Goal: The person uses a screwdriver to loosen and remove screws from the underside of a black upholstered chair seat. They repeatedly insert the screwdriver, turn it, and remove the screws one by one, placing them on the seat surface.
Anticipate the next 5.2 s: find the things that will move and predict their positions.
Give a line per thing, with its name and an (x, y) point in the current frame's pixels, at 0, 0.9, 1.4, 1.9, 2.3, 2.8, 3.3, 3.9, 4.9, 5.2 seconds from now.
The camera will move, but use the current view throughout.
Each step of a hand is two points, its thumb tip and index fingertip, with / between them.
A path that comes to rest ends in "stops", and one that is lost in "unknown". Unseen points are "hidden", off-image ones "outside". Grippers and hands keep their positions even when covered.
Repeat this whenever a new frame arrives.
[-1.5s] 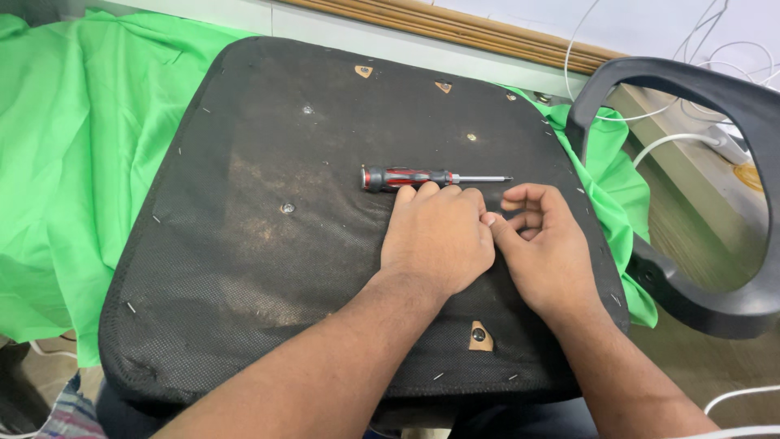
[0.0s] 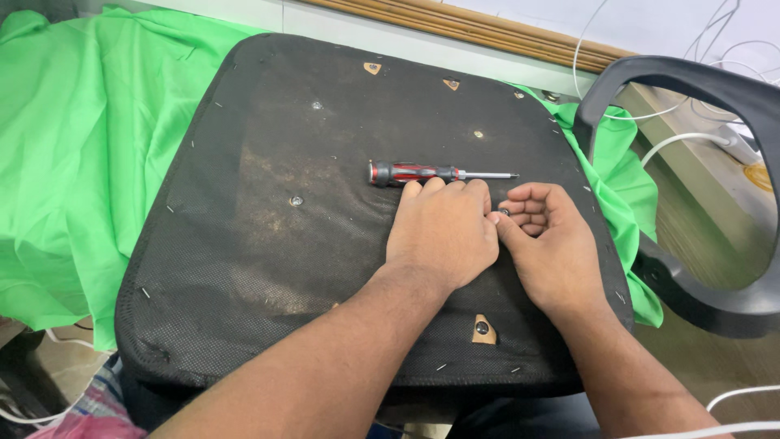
right hand: (495, 220)/(513, 200) (510, 210)/(527, 191) (503, 217)/(512, 196) (506, 214)/(521, 196) (500, 221)/(512, 207) (505, 209)/(516, 194) (501, 216)/(518, 198) (500, 215)/(514, 204) (494, 218)/(516, 202) (502, 218)/(521, 194)

